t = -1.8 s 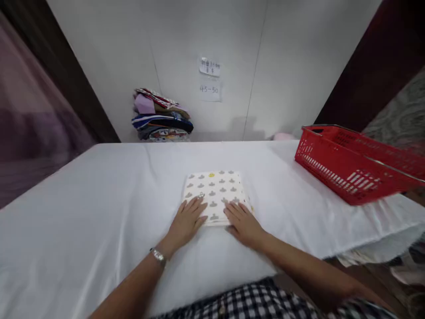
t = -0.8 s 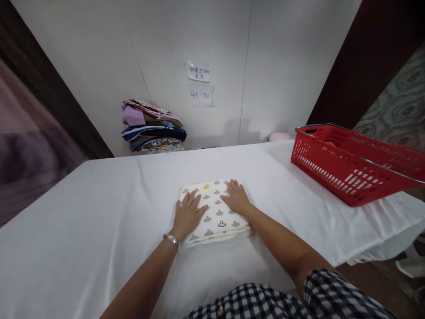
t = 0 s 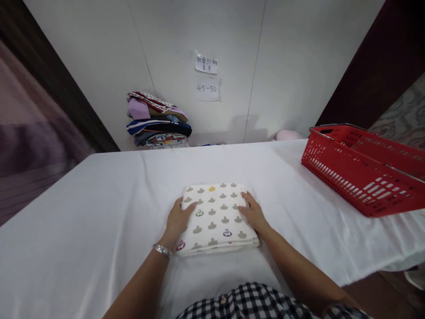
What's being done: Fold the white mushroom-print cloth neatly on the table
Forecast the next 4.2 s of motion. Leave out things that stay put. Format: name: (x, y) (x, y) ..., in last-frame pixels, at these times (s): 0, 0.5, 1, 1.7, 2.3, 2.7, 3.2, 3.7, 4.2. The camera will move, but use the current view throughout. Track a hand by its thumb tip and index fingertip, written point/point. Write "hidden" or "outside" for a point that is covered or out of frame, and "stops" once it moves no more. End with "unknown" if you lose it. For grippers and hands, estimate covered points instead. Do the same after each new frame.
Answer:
white mushroom-print cloth: (215, 217) (208, 189) stops
left hand: (193, 201)/(185, 197) (188, 190)/(181, 184) (213, 207)/(214, 204) (219, 205)/(220, 204) (211, 208)/(213, 204) (206, 208)/(211, 205) (210, 211)/(212, 207) stops
right hand: (240, 206)/(241, 193) (232, 183)/(230, 177) (239, 200)/(236, 199) (240, 200)/(238, 197) (236, 208)/(229, 205) (238, 204)/(231, 202) (233, 208)/(227, 203) (225, 209)/(222, 204) (226, 205)/(223, 206)

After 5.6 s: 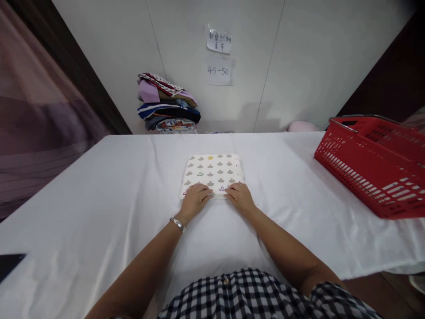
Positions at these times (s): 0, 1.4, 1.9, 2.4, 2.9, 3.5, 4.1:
left hand: (212, 195)/(214, 193) (197, 195)/(200, 192) (197, 197)/(199, 192) (196, 194)/(198, 192) (213, 195)/(217, 189) stops
right hand: (226, 194)/(225, 193) (218, 195)/(215, 192) (215, 195)/(213, 193) (223, 194)/(219, 192) (224, 194)/(221, 192) (232, 189)/(226, 187) (223, 174)/(226, 165)

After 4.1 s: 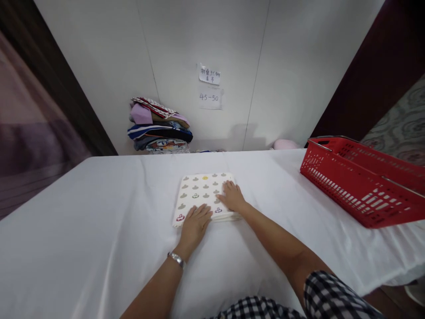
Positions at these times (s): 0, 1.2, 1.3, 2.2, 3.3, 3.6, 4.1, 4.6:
left hand: (210, 219)/(214, 214) (210, 219)/(214, 213) (210, 219)/(215, 213) (210, 218)/(215, 213) (183, 227)/(183, 215) (182, 224)/(185, 216) (179, 226)/(181, 218) (179, 224)/(177, 225)
right hand: (219, 194)/(222, 185) (233, 175)/(232, 179) (234, 176)/(233, 179) (218, 220)/(212, 210) stops

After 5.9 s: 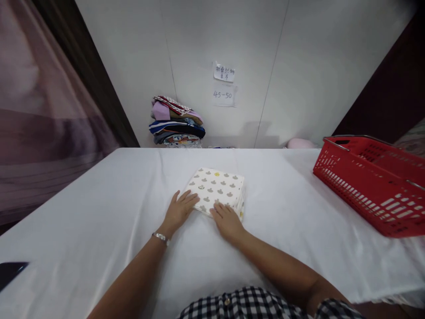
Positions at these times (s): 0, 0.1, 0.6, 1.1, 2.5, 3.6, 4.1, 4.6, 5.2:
white mushroom-print cloth: (216, 192) (215, 194) (212, 197) (213, 197) (217, 211) (216, 210) (216, 210) (217, 210) (226, 199)
left hand: (193, 206)/(201, 200) (189, 209)/(198, 200) (214, 215)/(215, 203) (213, 216)/(213, 203) (197, 222)/(198, 215) (191, 194)/(188, 204) (194, 211)/(191, 221) (195, 221)/(188, 219) (216, 217)/(216, 220)
right hand: (217, 218)/(211, 210) (213, 225)/(207, 214) (222, 193)/(218, 186) (228, 188)/(229, 180) (223, 202)/(223, 190) (224, 203)/(224, 192) (224, 203)/(223, 192) (242, 211)/(244, 195) (231, 207)/(227, 194)

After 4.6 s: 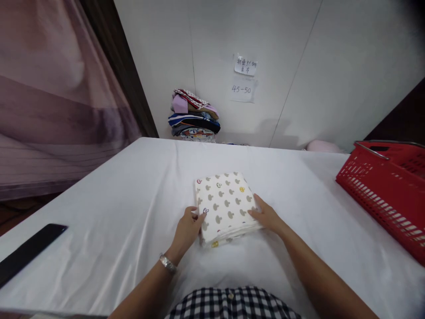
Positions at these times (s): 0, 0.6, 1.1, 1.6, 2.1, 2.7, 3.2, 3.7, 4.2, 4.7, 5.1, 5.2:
white mushroom-print cloth: (226, 206) (235, 197) (237, 195) (237, 199) (235, 198) (237, 200) (237, 200) (237, 200) (236, 198) (237, 196) (223, 192) (220, 194)
left hand: (204, 213)/(197, 211) (224, 213)/(224, 216) (211, 195)/(211, 188) (221, 213)/(214, 202) (226, 185)/(220, 176) (225, 185)/(219, 176) (225, 185)/(220, 176) (225, 185)/(220, 176) (225, 185)/(219, 176) (220, 188)/(209, 180) (203, 183)/(199, 174) (200, 183)/(198, 175)
right hand: (251, 210)/(254, 194) (240, 205)/(237, 192) (245, 231)/(239, 215) (276, 213)/(264, 206) (238, 187)/(241, 177) (255, 173)/(257, 174) (255, 170)/(256, 175) (255, 170)/(256, 174) (256, 178)/(259, 177) (267, 194)/(268, 200) (247, 208)/(250, 217) (242, 212)/(244, 221)

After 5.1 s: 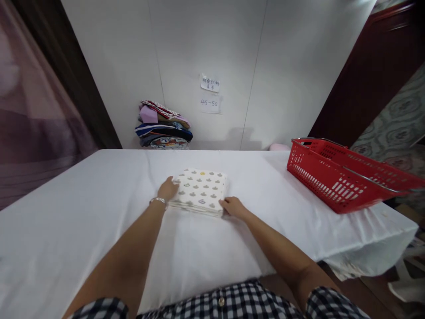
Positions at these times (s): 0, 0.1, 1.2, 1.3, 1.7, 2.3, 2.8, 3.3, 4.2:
left hand: (180, 185)/(175, 178) (177, 185)/(174, 179) (217, 192)/(217, 196) (218, 193)/(218, 197) (219, 194)/(218, 196) (216, 194)/(216, 197) (219, 195)/(217, 194) stops
right hand: (222, 200)/(225, 208) (218, 204)/(221, 212) (224, 192)/(225, 191) (224, 192)/(225, 192) (225, 192)/(225, 193) (221, 193)/(223, 197) (222, 194)/(222, 195) (224, 193)/(226, 196) (220, 196)/(221, 197)

